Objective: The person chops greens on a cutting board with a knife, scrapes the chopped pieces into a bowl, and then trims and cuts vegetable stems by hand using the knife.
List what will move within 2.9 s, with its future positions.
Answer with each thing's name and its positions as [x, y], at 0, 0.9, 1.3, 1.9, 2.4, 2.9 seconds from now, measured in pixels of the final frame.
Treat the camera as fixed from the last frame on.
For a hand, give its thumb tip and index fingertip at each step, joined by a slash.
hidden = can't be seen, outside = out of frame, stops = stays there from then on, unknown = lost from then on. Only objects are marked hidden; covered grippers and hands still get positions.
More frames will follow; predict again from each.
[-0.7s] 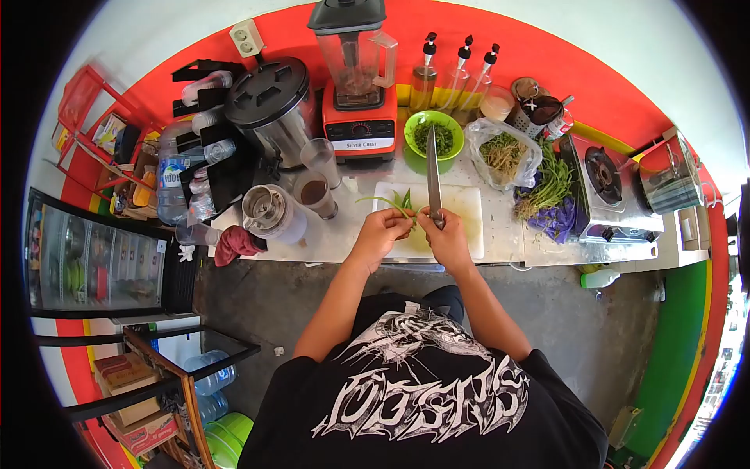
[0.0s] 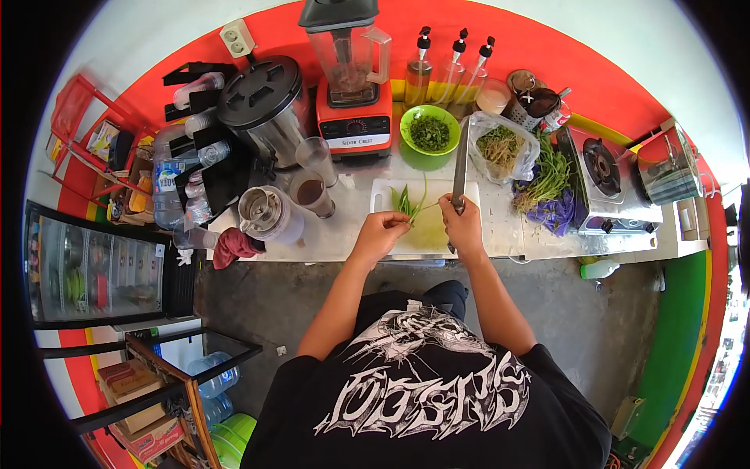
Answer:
kitchen knife: [459, 176] [458, 195] [485, 214] [496, 215] [484, 221] [465, 216]
thin green vegetable stem: [421, 203] [435, 215] [436, 229] [439, 223] [437, 226] [426, 229]
left hand: [409, 224]/[409, 218] [420, 233]/[420, 229] [424, 230]/[427, 227] [446, 231]/[452, 210] [446, 228]/[455, 218] [458, 222]/[460, 216]
right hand: [442, 197]/[441, 202] [458, 217]/[459, 219] [493, 235]/[494, 221] [505, 240]/[509, 246] [493, 245]/[497, 247] [466, 236]/[475, 236]

